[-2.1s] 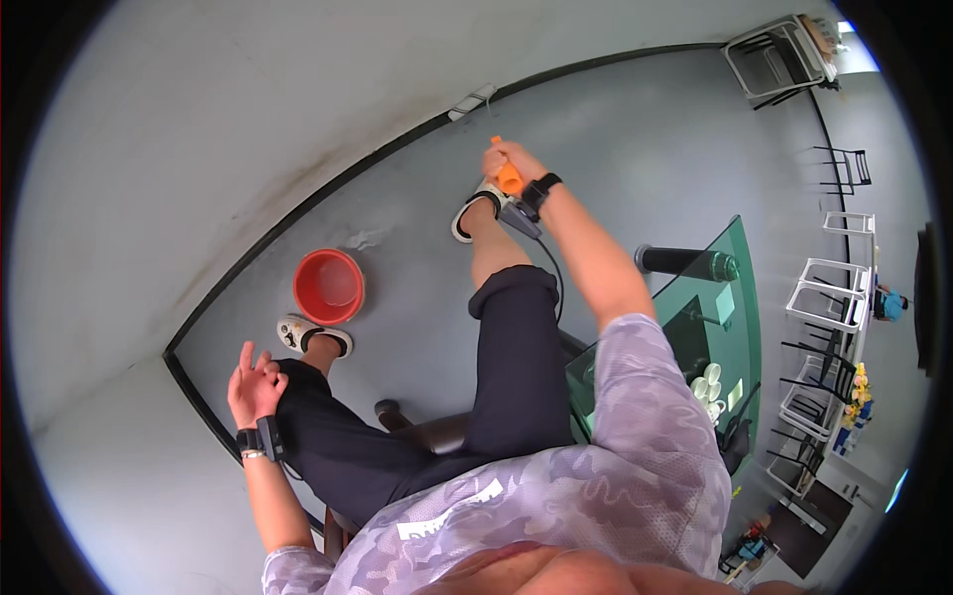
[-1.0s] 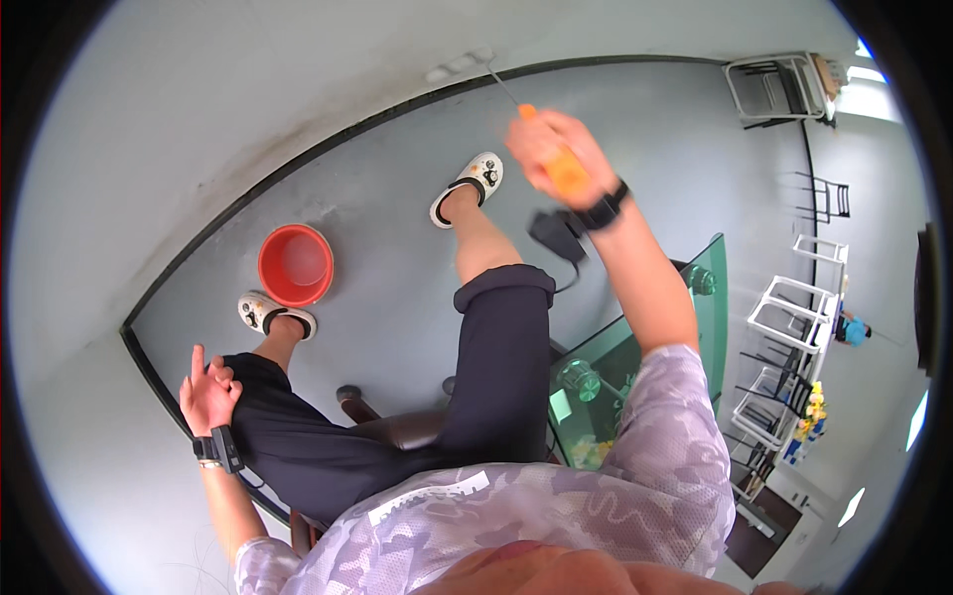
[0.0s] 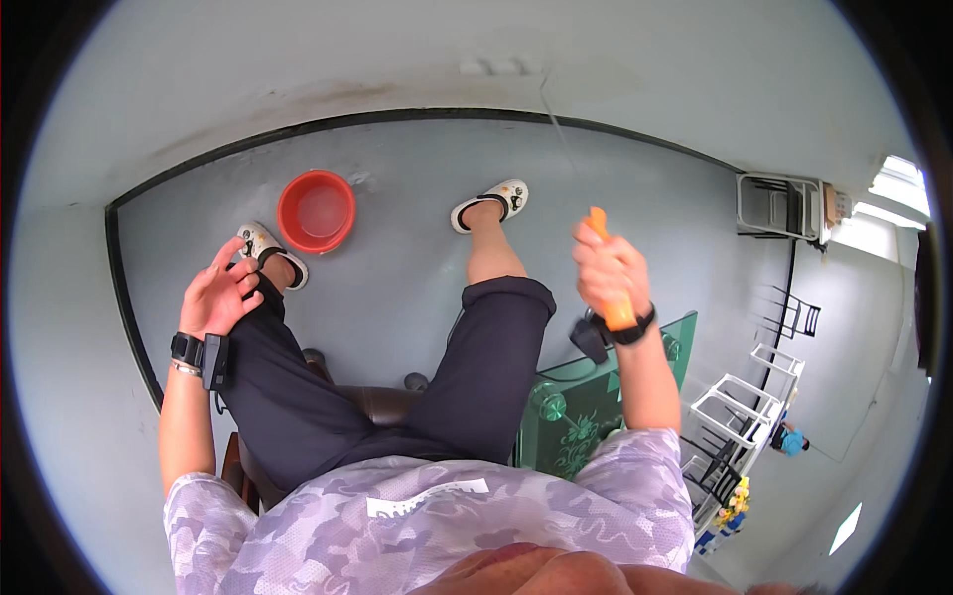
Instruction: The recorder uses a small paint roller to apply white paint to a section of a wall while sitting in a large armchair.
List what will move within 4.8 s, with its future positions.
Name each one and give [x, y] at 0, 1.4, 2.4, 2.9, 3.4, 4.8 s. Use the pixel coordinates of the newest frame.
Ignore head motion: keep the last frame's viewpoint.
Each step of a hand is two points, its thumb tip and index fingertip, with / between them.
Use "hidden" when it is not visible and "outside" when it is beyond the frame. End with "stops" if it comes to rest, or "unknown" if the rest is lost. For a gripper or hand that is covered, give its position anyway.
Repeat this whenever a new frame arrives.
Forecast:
small paint roller with orange handle: [594, 214] [584, 245] [455, 175] [537, 256] [416, 190] [370, 294]
left hand: [212, 266]/[241, 235] [208, 277]/[239, 246] [210, 277]/[244, 250] [207, 277]/[241, 251] [204, 272]/[233, 243] [191, 265]/[211, 236]
right hand: [605, 246]/[603, 243] [602, 285]/[603, 275] [464, 186]/[473, 189] [557, 297]/[559, 290] [424, 194]/[431, 197] [365, 301]/[371, 310]

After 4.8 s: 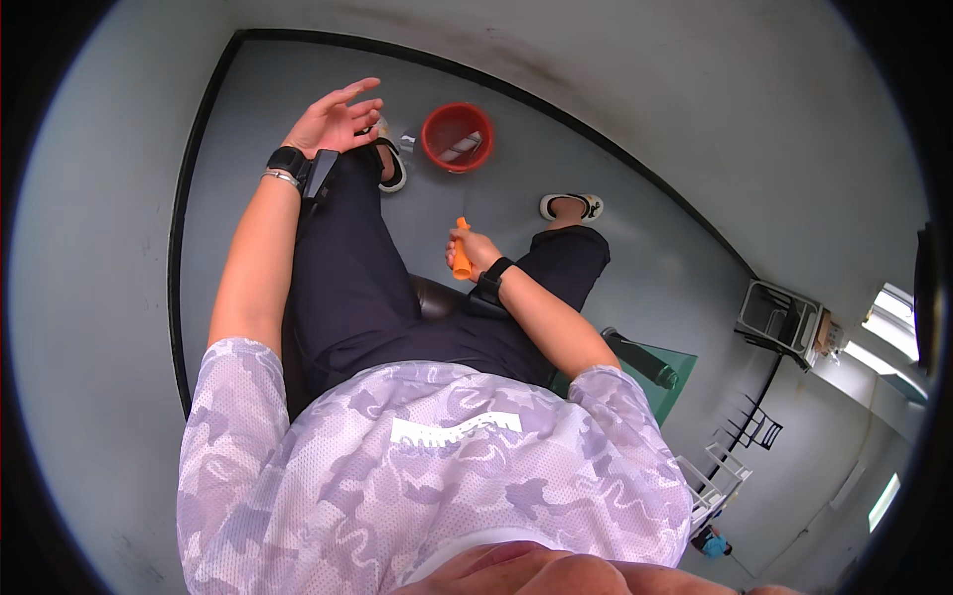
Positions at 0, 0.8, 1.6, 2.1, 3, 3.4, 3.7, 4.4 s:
small paint roller with orange handle: [462, 223] [622, 198] [643, 177] [529, 114] [573, 111] [484, 75] [564, 75] [551, 29]
left hand: [353, 91]/[379, 84] [356, 97]/[377, 91] [365, 98]/[391, 95] [367, 98]/[393, 96] [363, 97]/[392, 96] [368, 93]/[399, 90] [352, 95]/[384, 90] [348, 93]/[377, 87]
right hand: [453, 227]/[455, 238] [624, 228]/[612, 221] [657, 206]/[651, 202] [543, 126]/[544, 129] [598, 128]/[589, 125] [496, 75]/[499, 83] [602, 88]/[587, 81] [606, 37]/[581, 31]

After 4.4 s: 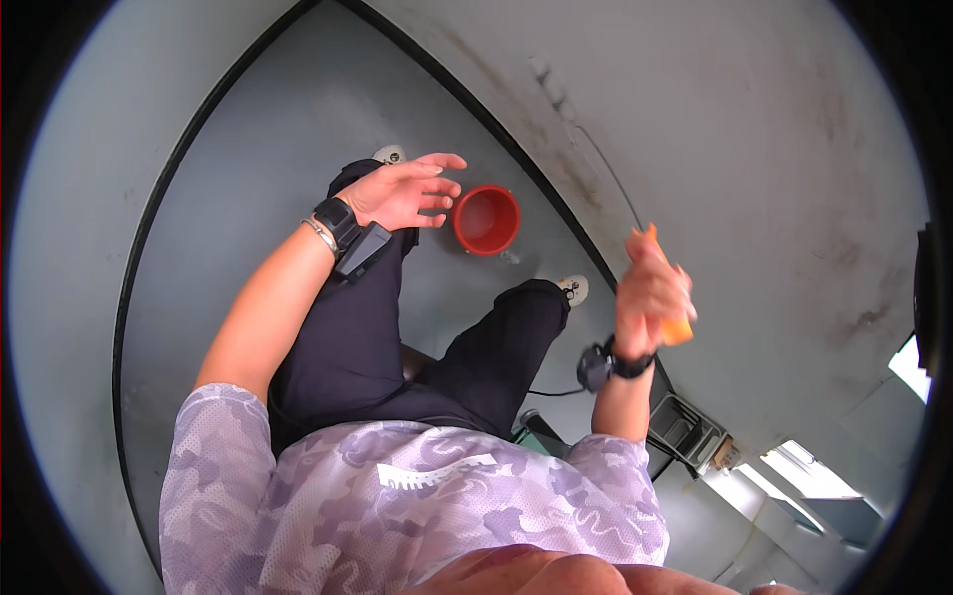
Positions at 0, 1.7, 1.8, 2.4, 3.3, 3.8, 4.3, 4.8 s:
small paint roller with orange handle: [648, 234] [436, 224] [438, 234] [403, 215] [384, 215] [379, 203] [296, 246] [241, 92]
left hand: [437, 168]/[462, 167] [442, 252]/[449, 249] [433, 241]/[441, 240] [398, 223]/[404, 223] [365, 225]/[386, 222] [362, 205]/[378, 209] [292, 293]/[287, 282] [227, 164]/[218, 156]
right hand: [681, 267]/[669, 256] [428, 283]/[445, 247] [441, 328]/[457, 279] [707, 541]/[717, 532] [435, 479]/[434, 471] [521, 539]/[526, 533] [521, 416]/[530, 406] [528, 329]/[549, 314]

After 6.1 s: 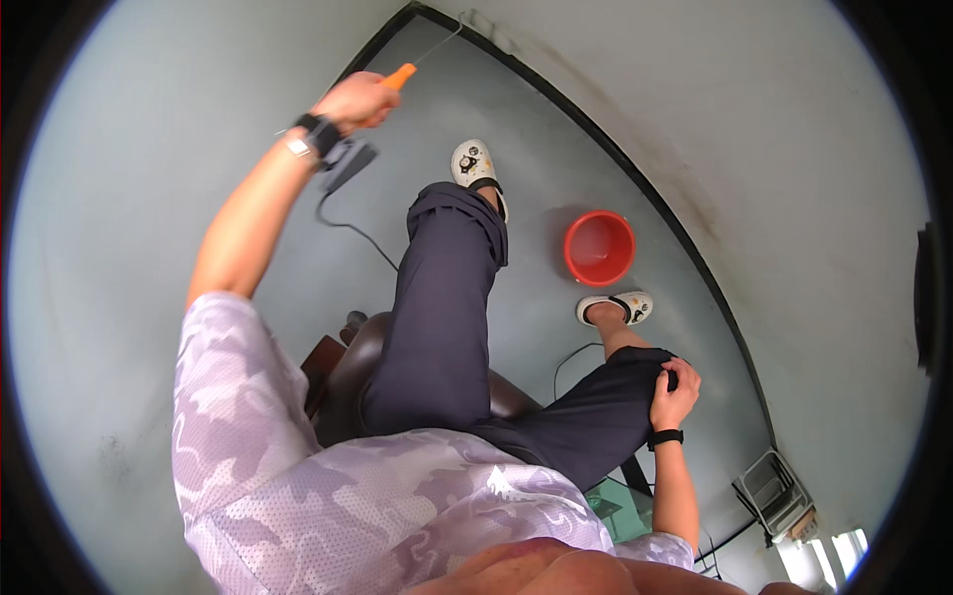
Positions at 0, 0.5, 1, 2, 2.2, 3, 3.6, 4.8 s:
small paint roller with orange handle: [408, 70] [427, 84] [409, 93] [409, 122] [431, 127] [511, 134] [504, 151] [597, 235]
left hand: [394, 100]/[389, 101] [421, 114]/[417, 113] [393, 133]/[392, 127] [384, 183]/[386, 170] [408, 180]/[409, 171] [493, 161]/[488, 156] [471, 194]/[474, 184] [556, 278]/[563, 266]

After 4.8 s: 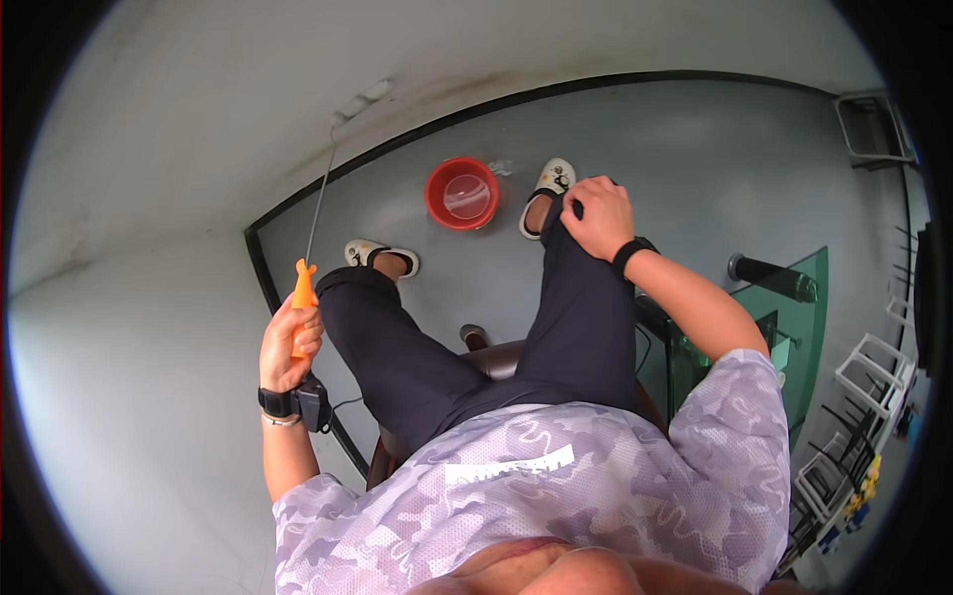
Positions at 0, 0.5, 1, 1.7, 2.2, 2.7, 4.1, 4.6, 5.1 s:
small paint roller with orange handle: [305, 266] [341, 217] [501, 151] [441, 283] [367, 295] outside [406, 291] [352, 339] [273, 95]
left hand: [315, 305]/[316, 295] [322, 258]/[339, 249] [492, 162]/[494, 165] [448, 319]/[441, 307] [383, 336]/[390, 338] [267, 40]/[297, 78] [426, 299]/[417, 299] [361, 364]/[368, 372] [295, 141]/[314, 168]
right hand: [571, 207]/[575, 205] [599, 217]/[601, 217] [605, 217]/[606, 217] [603, 232]/[604, 224] [617, 237]/[620, 230] [627, 234]/[629, 231] [598, 219]/[603, 218] [621, 223]/[623, 222] [613, 223]/[615, 221]

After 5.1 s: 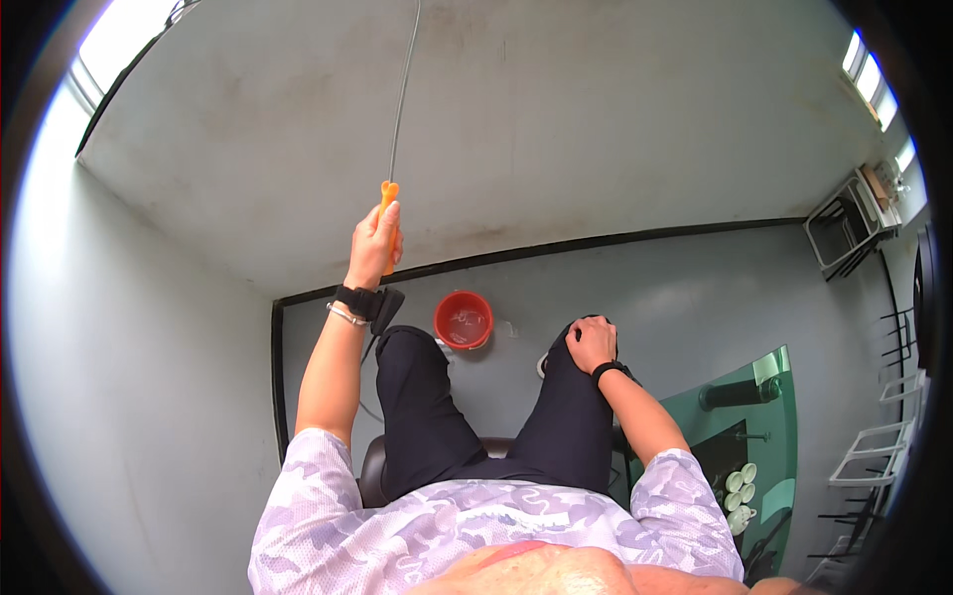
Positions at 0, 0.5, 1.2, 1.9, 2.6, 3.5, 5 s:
small paint roller with orange handle: [390, 186] [412, 161] [442, 162] [433, 218] [445, 223] [476, 180] [411, 383]
left hand: [393, 213]/[395, 234] [416, 186]/[419, 206] [446, 181]/[445, 199] [443, 226]/[439, 233] [451, 230]/[444, 232] [473, 199]/[463, 212] [404, 397]/[399, 395]
right hand: [574, 332]/[576, 333] [592, 344]/[594, 345] [599, 350]/[599, 351] [579, 355]/[582, 356] [589, 358]/[592, 359] [572, 352]/[574, 352] [585, 350]/[586, 351]

